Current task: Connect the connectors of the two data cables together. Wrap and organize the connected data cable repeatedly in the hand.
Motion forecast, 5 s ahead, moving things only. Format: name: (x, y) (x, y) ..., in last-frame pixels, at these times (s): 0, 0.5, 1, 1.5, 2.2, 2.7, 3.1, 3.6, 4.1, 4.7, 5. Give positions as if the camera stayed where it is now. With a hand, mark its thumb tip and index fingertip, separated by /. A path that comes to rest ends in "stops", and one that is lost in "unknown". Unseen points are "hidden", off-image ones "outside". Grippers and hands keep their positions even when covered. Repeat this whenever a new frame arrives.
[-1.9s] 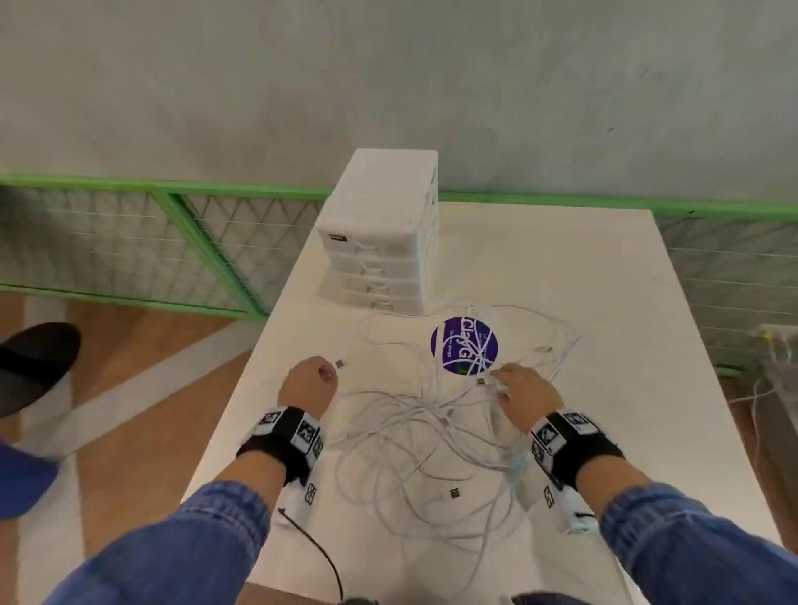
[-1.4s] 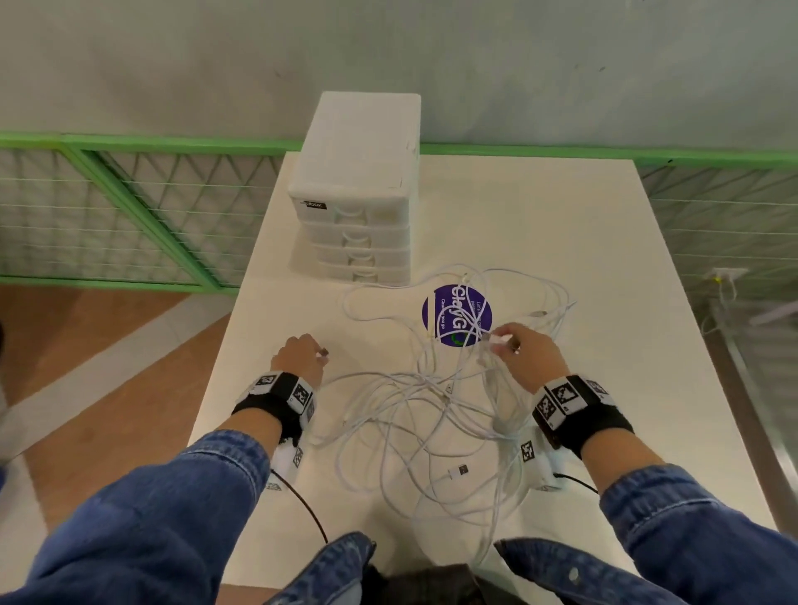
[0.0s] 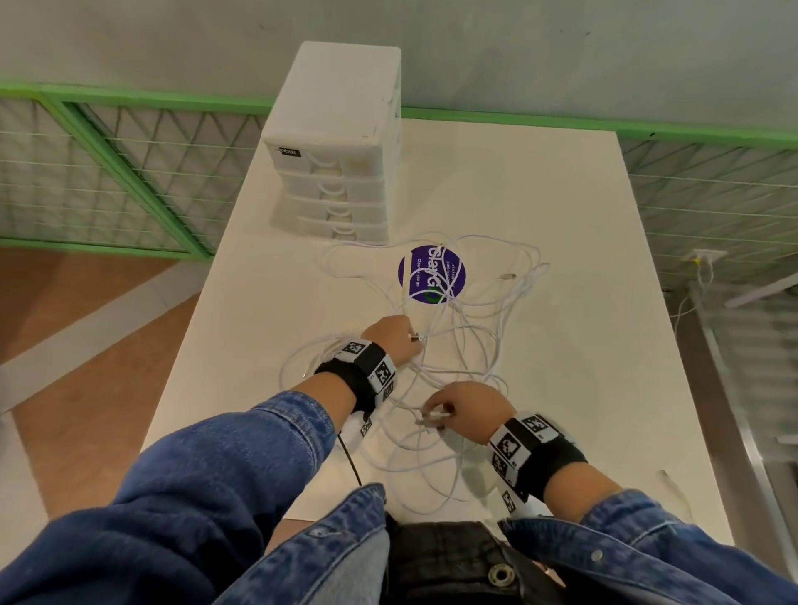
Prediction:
bunch of white data cables: (439, 368) (419, 347) (415, 312) (421, 315) (444, 330) (466, 335) (448, 302) (430, 316) (435, 291) (419, 298) (435, 298)
left hand: (419, 340)/(408, 338) (377, 224)/(393, 232) (406, 176)/(416, 165) (426, 210)/(420, 209) (451, 207)/(462, 210) (469, 161)/(473, 173) (367, 158)/(360, 165) (435, 225)/(440, 232) (415, 128)/(394, 182) (437, 146)/(420, 206) (382, 134)/(371, 192)
right hand: (432, 419)/(423, 410) (435, 334)/(441, 331) (427, 172)/(428, 159) (426, 220)/(413, 223) (422, 260)/(412, 218) (439, 293)/(430, 298) (468, 224)/(451, 234) (429, 232)/(418, 244) (461, 242)/(460, 216) (426, 271)/(417, 266) (467, 258)/(476, 255)

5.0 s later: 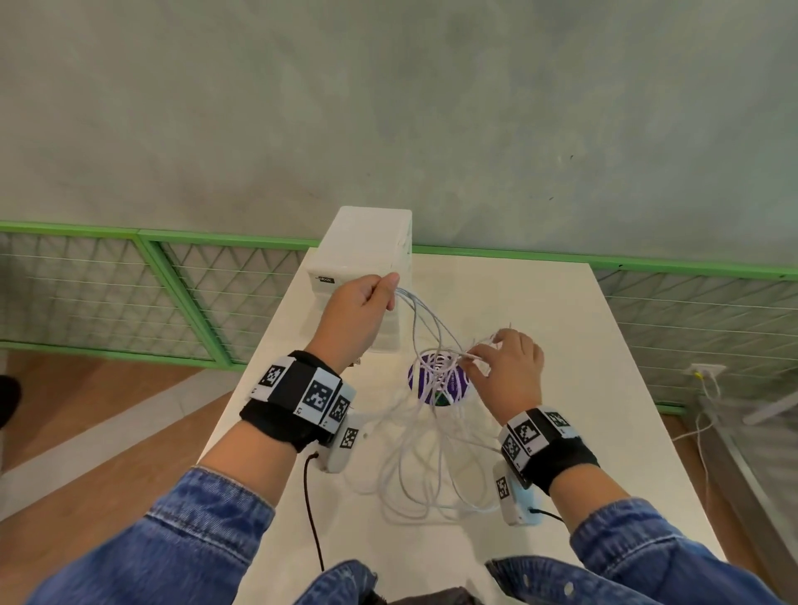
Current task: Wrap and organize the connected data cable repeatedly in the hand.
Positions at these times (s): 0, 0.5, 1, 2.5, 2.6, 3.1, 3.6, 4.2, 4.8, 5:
bunch of white data cables: (436, 393) (439, 399) (447, 396) (428, 409) (429, 410) (437, 418) (426, 423) (439, 432) stops
left hand: (395, 272)/(387, 310) (407, 280)/(400, 314) (369, 258)/(369, 292) (344, 274)/(345, 310) (347, 276)/(346, 311) (388, 276)/(384, 307) (393, 291)/(383, 320) (398, 326)/(389, 353) (363, 348)/(353, 370) (354, 359)/(345, 380)
right hand: (463, 362)/(471, 359) (500, 353)/(495, 319) (464, 375)/(459, 367) (497, 344)/(492, 347) (506, 351)/(502, 356) (514, 397)/(526, 352) (467, 379)/(467, 386) (494, 394)/(488, 376) (477, 334)/(481, 327) (512, 293)/(504, 299)

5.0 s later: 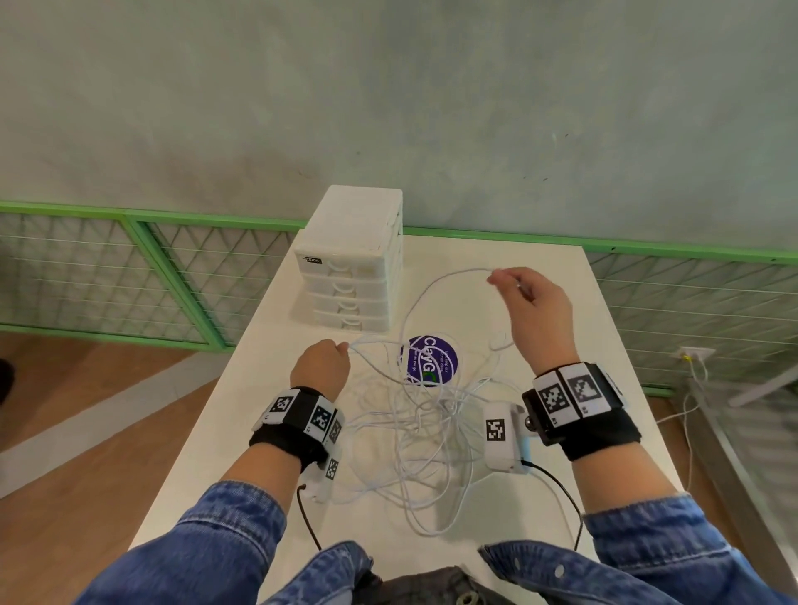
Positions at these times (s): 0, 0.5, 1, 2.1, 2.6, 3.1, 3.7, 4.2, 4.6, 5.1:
bunch of white data cables: (426, 412) (426, 418) (421, 403) (410, 340) (424, 386) (443, 361) (434, 370) (429, 351) (413, 295) (404, 339)
left hand: (341, 339)/(332, 360) (400, 309)/(395, 340) (411, 292)/(405, 331) (355, 169)/(373, 164) (420, 286)/(417, 334) (411, 225)/(421, 272) (337, 178)/(367, 221) (427, 233)/(428, 284) (396, 204)/(435, 233) (413, 293)/(407, 299)
right hand: (497, 272)/(489, 279) (471, 302)/(487, 304) (431, 290)/(431, 308) (400, 362)/(402, 369) (431, 318)/(438, 321) (452, 332)/(453, 344) (446, 384)/(459, 344) (438, 280)/(428, 262) (403, 324)/(401, 326) (410, 347)/(404, 352)

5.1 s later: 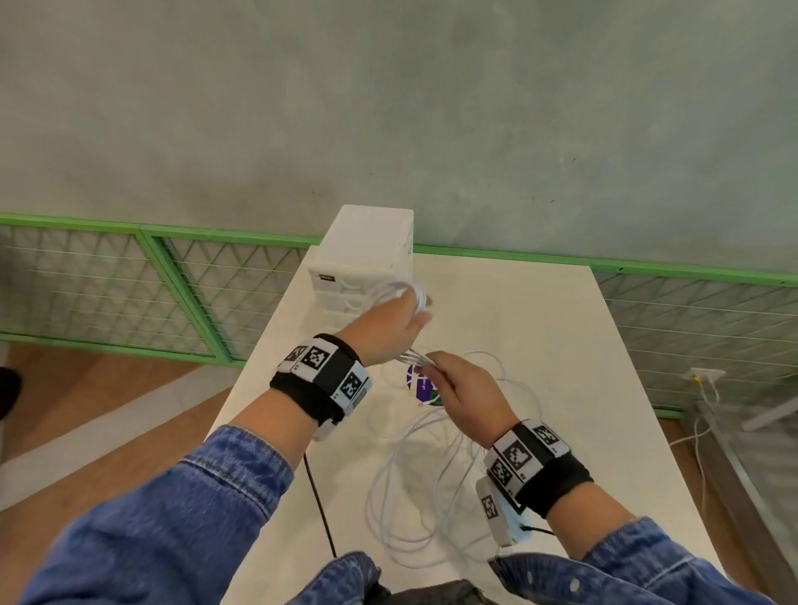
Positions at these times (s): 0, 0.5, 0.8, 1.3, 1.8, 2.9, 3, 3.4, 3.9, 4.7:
bunch of white data cables: (418, 358) (447, 376) (452, 356) (441, 344) (435, 336) (434, 322) (436, 316) (432, 317) (391, 323) (457, 368)
left hand: (428, 313)/(421, 318) (458, 348)/(430, 362) (416, 274)/(405, 302) (349, 207)/(356, 239) (311, 170)/(317, 200) (427, 246)/(435, 299) (419, 244)/(436, 295) (384, 236)/(419, 273) (331, 218)/(360, 233) (465, 330)/(439, 354)
right hand: (425, 367)/(418, 371) (454, 340)/(447, 343) (460, 356)/(465, 363) (477, 391)/(469, 374) (469, 425)/(474, 383) (446, 320)/(434, 314) (447, 324)/(440, 327) (429, 341)/(427, 346) (408, 370)/(405, 379) (449, 330)/(452, 331)

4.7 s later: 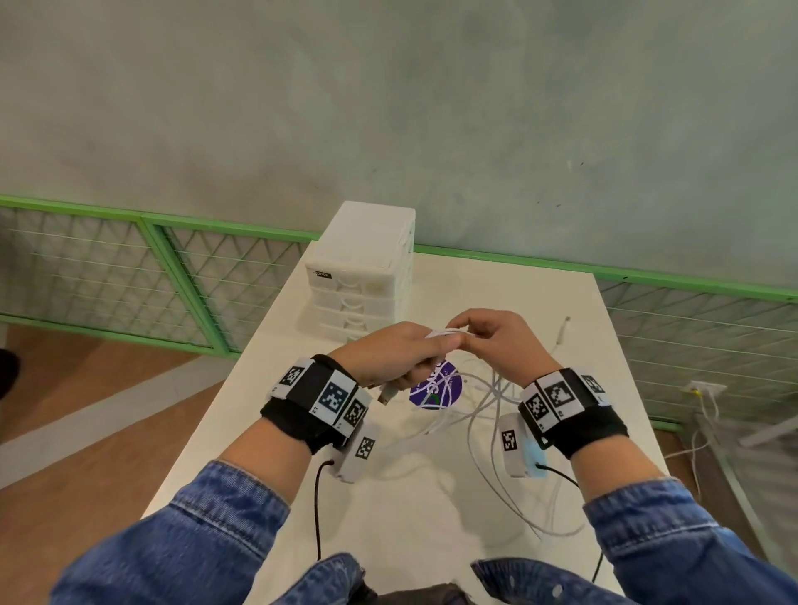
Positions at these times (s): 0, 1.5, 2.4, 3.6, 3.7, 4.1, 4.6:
bunch of white data cables: (449, 374) (434, 367) (435, 364) (434, 359) (435, 361) (438, 371) (442, 355)
left hand: (459, 336)/(431, 360) (385, 280)/(380, 313) (357, 271)/(356, 301) (328, 265)/(328, 293) (322, 263)/(322, 291) (426, 292)/(414, 323) (451, 290)/(446, 348)
right hand: (443, 335)/(446, 336) (484, 345)/(490, 320) (470, 361)/(472, 349) (545, 369)/(531, 379) (556, 380)/(545, 389) (429, 338)/(469, 275) (438, 334)/(431, 340)

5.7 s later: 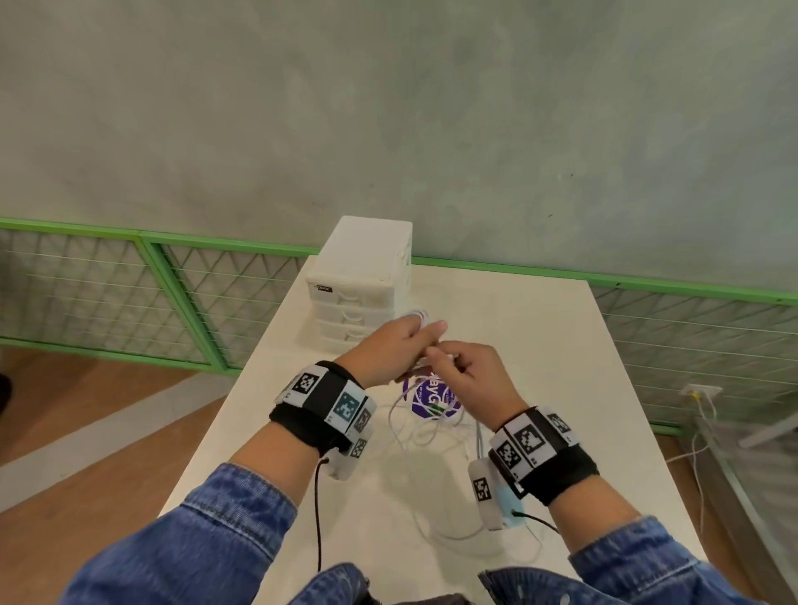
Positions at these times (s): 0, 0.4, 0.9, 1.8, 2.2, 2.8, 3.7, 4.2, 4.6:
bunch of white data cables: (424, 374) (435, 363) (404, 330) (400, 286) (414, 341) (437, 288) (405, 334) (432, 359) (433, 348)
left hand: (445, 321)/(432, 347) (438, 329)/(425, 346) (334, 247)/(326, 274) (394, 264)/(386, 294) (425, 344)/(405, 373) (403, 223)/(428, 267) (421, 290)/(428, 318) (438, 318)/(447, 370) (432, 311)/(434, 354)
right hand: (426, 350)/(420, 370) (448, 360)/(445, 364) (482, 438)/(489, 433) (449, 325)/(435, 305) (483, 294)/(479, 266) (439, 333)/(434, 350) (418, 329)/(421, 361) (435, 334)/(457, 317) (455, 330)/(435, 319)

